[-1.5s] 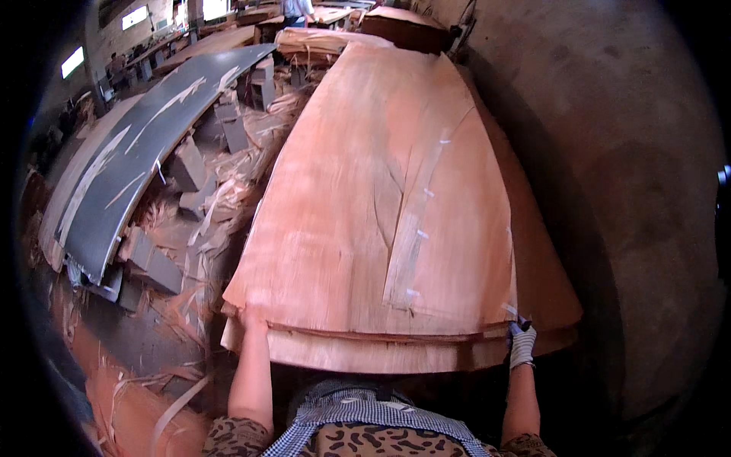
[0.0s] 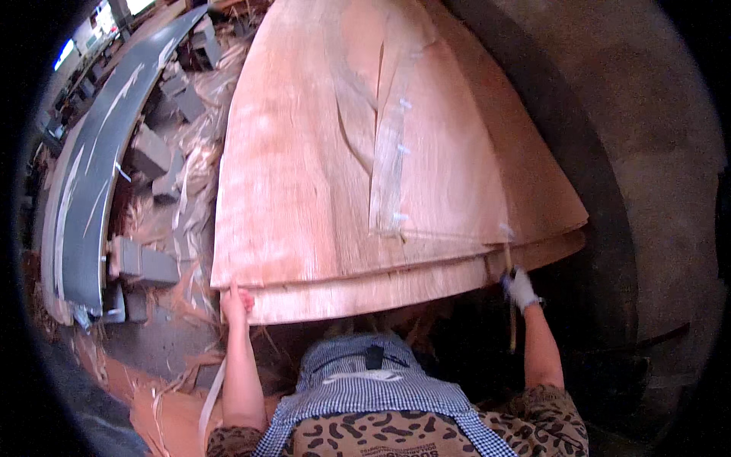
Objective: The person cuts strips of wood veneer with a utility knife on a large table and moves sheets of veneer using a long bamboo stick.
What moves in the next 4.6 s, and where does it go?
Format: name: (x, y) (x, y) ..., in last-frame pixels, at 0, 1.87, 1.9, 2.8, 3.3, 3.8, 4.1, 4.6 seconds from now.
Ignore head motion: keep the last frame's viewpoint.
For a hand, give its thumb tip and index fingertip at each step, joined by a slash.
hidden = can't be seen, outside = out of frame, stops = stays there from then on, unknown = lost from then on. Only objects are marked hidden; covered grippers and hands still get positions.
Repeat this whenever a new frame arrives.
long bamboo stick: (511, 274) (559, 154) (556, 151) (545, 139) (511, 141) stops
dark utility knife: (509, 276) (588, 293) (588, 298) (577, 298) (523, 246) (406, 206) (398, 210) (534, 236)
large veneer sheet: (365, 137) (398, 112) stops
long veneer strip: (355, 143) (355, 143) (355, 143) (316, 136) (293, 167) (295, 155) (284, 162) (256, 240)
left hand: (232, 280)/(245, 291) (348, 183)/(358, 165) (356, 174)/(370, 157) (334, 169)/(328, 170) (361, 183)/(368, 170) (388, 180)/(390, 177) (377, 175)/(376, 174) (197, 247)/(194, 248)
right hand: (503, 276)/(507, 272) (583, 292)/(588, 293) (584, 294)/(588, 296) (571, 296)/(574, 299) (517, 248)/(516, 242) (391, 210)/(394, 217) (388, 212)/(398, 218) (530, 234)/(531, 235)

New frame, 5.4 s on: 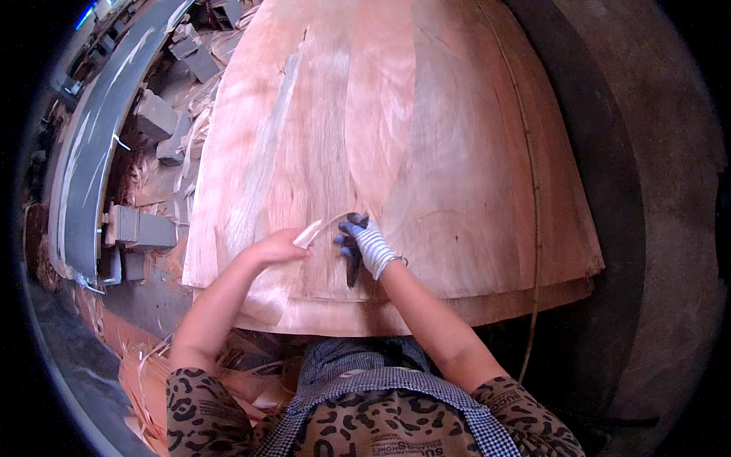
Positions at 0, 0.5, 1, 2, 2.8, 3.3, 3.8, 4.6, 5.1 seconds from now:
long bamboo stick: (535, 183) (535, 183) (527, 149) (554, 173) (567, 146) (559, 139) (560, 132) (552, 100) (570, 87)
dark utility knife: (355, 242) (454, 237) hidden hidden (557, 301) (569, 269) (577, 276) (580, 230) (601, 233)
long veneer strip: (247, 217) (220, 219) hidden hidden hidden hidden hidden hidden hidden
left hand: (311, 254)/(310, 247) (172, 257)/(172, 247) (225, 325)/(218, 329) (341, 275)/(328, 247) (344, 266)/(331, 238) unknown
right hand: (345, 222)/(347, 216) (452, 233)/(446, 226) (519, 315)/(532, 304) (534, 390)/(537, 389) (550, 298)/(551, 300) (565, 265)/(569, 264) (570, 275)/(574, 271) (572, 227)/(579, 232) (599, 239)/(605, 242)

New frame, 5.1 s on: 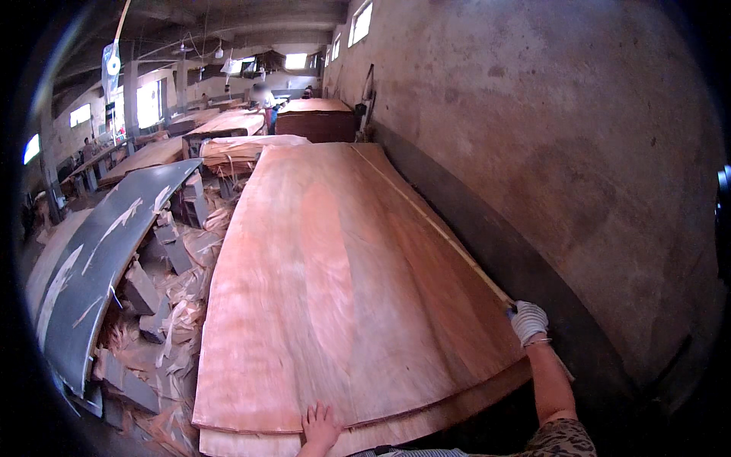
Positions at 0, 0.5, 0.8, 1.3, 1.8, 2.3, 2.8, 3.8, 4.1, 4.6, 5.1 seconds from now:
long bamboo stick: (445, 235) (428, 217) (399, 212) (342, 291) (369, 311) (336, 333) (311, 310) (292, 299) (333, 302) (383, 293) (346, 244)
dark utility knife: (513, 308) (490, 279) (458, 284) (478, 375) (511, 407) (518, 456) outside (355, 389) (412, 410) (457, 376) (397, 307)
ragged veneer offcut: hidden (349, 146) (315, 117) (215, 184) (221, 186) (198, 186) hidden hidden hidden hidden hidden
right hand: (512, 313)/(521, 312) (485, 282)/(493, 282) (453, 285)/(459, 286) (467, 380)/(474, 376) (497, 411)/(504, 406) outside outside (342, 392)/(349, 395) (396, 412)/(400, 403) (444, 371)/(446, 378) (380, 303)/(384, 306)

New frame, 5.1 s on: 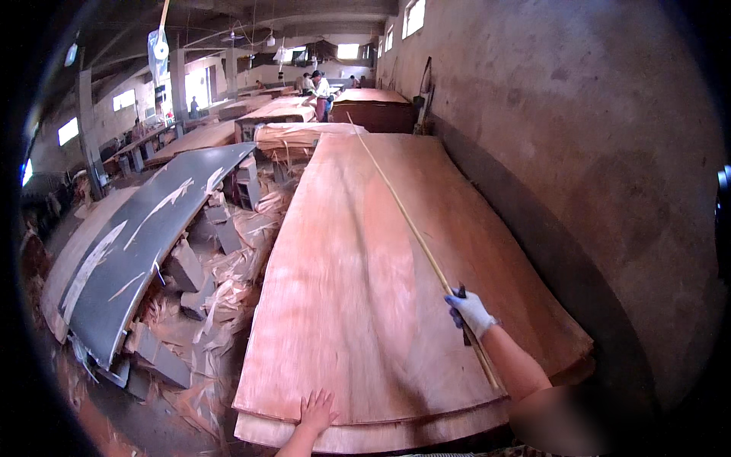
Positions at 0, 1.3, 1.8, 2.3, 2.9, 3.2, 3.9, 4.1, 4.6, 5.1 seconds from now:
long bamboo stick: (418, 236) (396, 269) (429, 337) (491, 274) (466, 272) (470, 276) (483, 259) (441, 251) (328, 294) (181, 279)
dark utility knife: (463, 304) (455, 343) outside (523, 366) hidden hidden (522, 380) (482, 390) (373, 402) (203, 331)
small pointed veneer scrap: hidden hidden hidden (447, 225) (447, 225) (439, 229) (171, 377) hidden hidden hidden
right hand: (447, 299)/(450, 301) (437, 343)/(437, 337) outside/(470, 453) (517, 371)/(524, 358) (501, 394)/(506, 385) (503, 396)/(509, 384) (513, 383)/(521, 369) (473, 390)/(479, 378) (363, 400)/(367, 400) (196, 334)/(198, 334)

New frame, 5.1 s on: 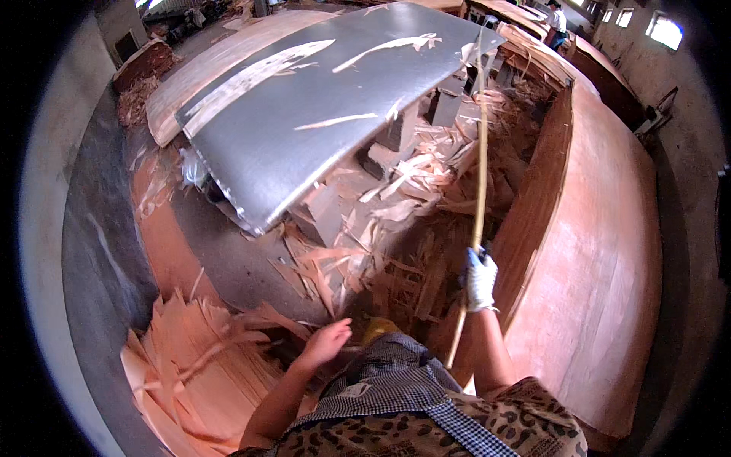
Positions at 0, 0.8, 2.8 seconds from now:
long bamboo stick: (482, 177) (249, 106) (168, 81)
dark utility knife: (481, 254) (313, 155) hidden
left hand: (347, 336)/(347, 322) (180, 213)/(185, 227) (133, 118)/(134, 122)
right hand: (469, 252)/(469, 251) (322, 140)/(318, 149) (164, 120)/(167, 122)

